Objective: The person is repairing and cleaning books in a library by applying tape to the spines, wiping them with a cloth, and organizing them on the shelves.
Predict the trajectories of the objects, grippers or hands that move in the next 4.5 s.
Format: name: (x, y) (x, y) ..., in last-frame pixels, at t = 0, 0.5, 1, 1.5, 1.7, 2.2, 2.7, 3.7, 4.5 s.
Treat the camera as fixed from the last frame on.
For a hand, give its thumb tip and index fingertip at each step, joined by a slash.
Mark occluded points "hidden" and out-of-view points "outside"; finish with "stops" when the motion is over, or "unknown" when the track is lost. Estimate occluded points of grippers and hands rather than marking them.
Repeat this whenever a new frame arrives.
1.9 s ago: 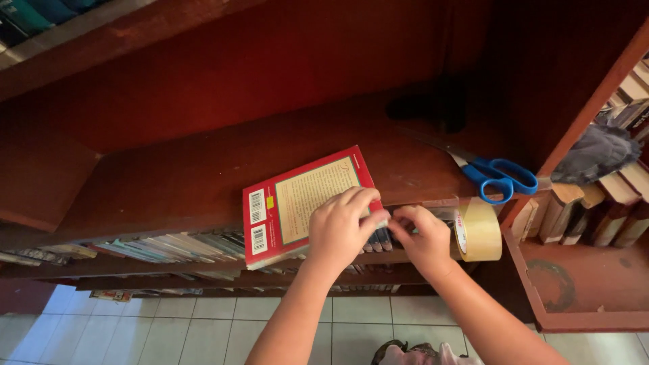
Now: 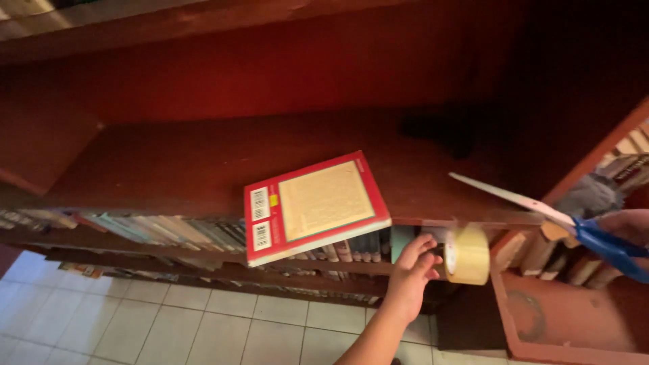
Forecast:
blue-handled scissors: (573, 225) (586, 270) (543, 256) (563, 256) (504, 196) hidden hidden hidden hidden
piece of clear tape: hidden (439, 247) (438, 251) (393, 265) (375, 271) (326, 287) (284, 281) (261, 269) (262, 263)
left hand: (429, 254)/(428, 239) (439, 253)/(435, 259) (439, 251)/(435, 261) (423, 295)/(421, 298) (384, 304)/(387, 297) (339, 325)/(328, 288) (305, 316)/(293, 278) (263, 275)/(269, 271) (262, 265)/(264, 271)
right hand: (618, 263)/(591, 233) (630, 298)/(604, 284) (580, 266)/(550, 272) (587, 260)/(563, 252) (543, 229)/(540, 205) (476, 206)/(456, 184) (288, 284)/(286, 286) (250, 261)/(262, 260) (258, 260)/(264, 249)

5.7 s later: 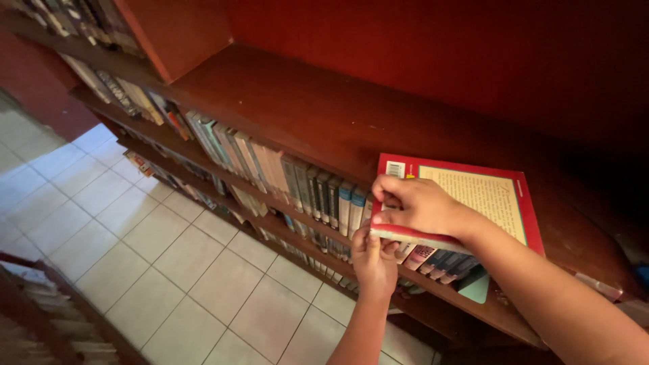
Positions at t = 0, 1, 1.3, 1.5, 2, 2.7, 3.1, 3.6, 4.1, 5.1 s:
red and cream book: (455, 205) (453, 209) (459, 205) (443, 217) (514, 293) outside outside outside outside outside
left hand: (372, 231)/(372, 229) (394, 250)/(382, 236) (415, 230)/(425, 214) (401, 250)/(406, 229) (491, 349)/(466, 304) outside outside outside outside outside
right hand: (375, 223)/(380, 201) (387, 199)/(393, 205) (457, 199)/(457, 209) outside outside outside outside outside outside outside

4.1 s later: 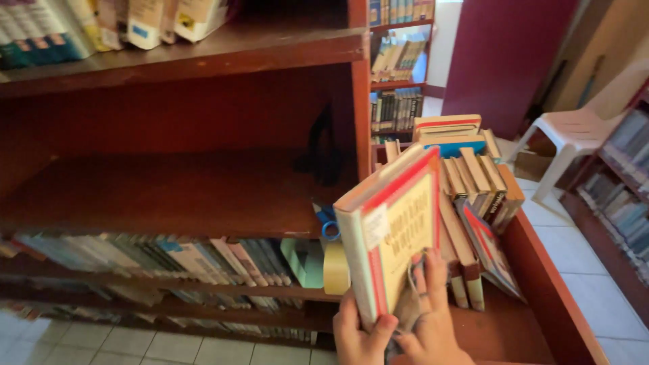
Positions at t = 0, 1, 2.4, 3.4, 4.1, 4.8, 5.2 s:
red and cream book: (398, 241) (469, 314) (468, 313) (444, 318) (220, 266) (221, 223) (223, 224)
blue-handled scissors: (326, 218) (326, 218) (326, 218) (326, 218) (326, 218) (332, 215) (384, 226)
gray cloth: (414, 299) (507, 319) (511, 326) (468, 257) (411, 217) stops
left hand: (395, 319)/(373, 286) (454, 298)/(449, 265) (450, 302)/(443, 259) (433, 335)/(429, 292) (197, 281)/(202, 256) (207, 212)/(201, 211) (255, 296)/(257, 301)
right hand: (396, 331)/(420, 256) (502, 284)/(489, 277) (509, 288)/(493, 281) (481, 226)/(479, 201) (419, 190)/(415, 190) (350, 228)/(357, 228) (402, 251)/(391, 236)

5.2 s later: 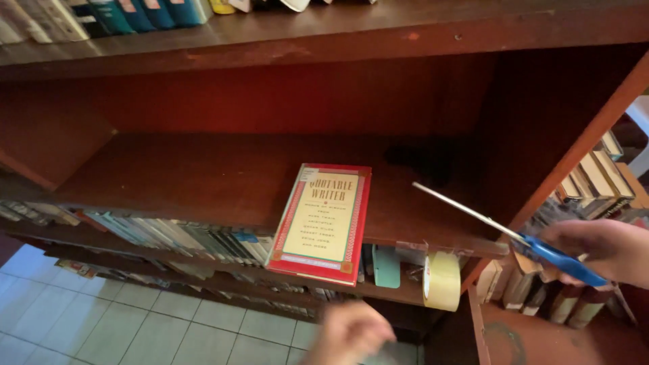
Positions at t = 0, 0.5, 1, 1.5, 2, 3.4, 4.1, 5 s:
blue-handled scissors: (522, 240) (558, 278) (499, 264) (493, 235) (441, 228) (398, 197) stops
piece of clear tape: hidden (412, 257) (410, 257) (413, 320) (401, 306) (301, 167) stops
left hand: (377, 315)/(378, 319) (408, 261)/(414, 256) (409, 259)/(412, 266) (408, 327)/(421, 324) (413, 351)/(408, 294) (291, 179)/(292, 172) (294, 177)/(295, 175) (296, 182)/(299, 180)
right hand: (553, 275)/(530, 252) (602, 303)/(582, 297) (541, 281)/(543, 288) (526, 266)/(518, 258) (432, 239)/(428, 236) (299, 165)/(308, 165) stops

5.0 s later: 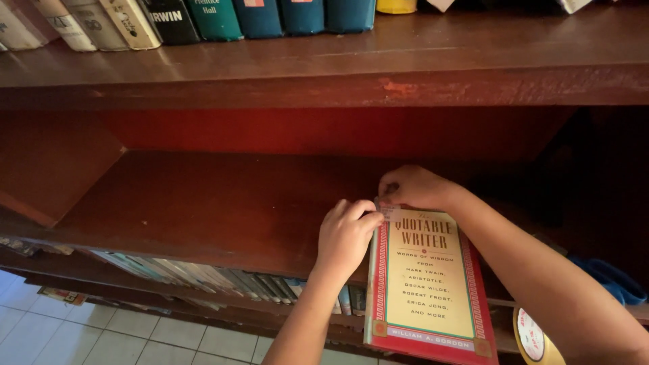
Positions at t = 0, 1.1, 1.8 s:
left hand: (376, 223)/(380, 221) (387, 239)/(375, 232) (350, 299)/(372, 301)
right hand: (375, 204)/(380, 200) (378, 203)/(375, 185) (444, 346)/(422, 309)

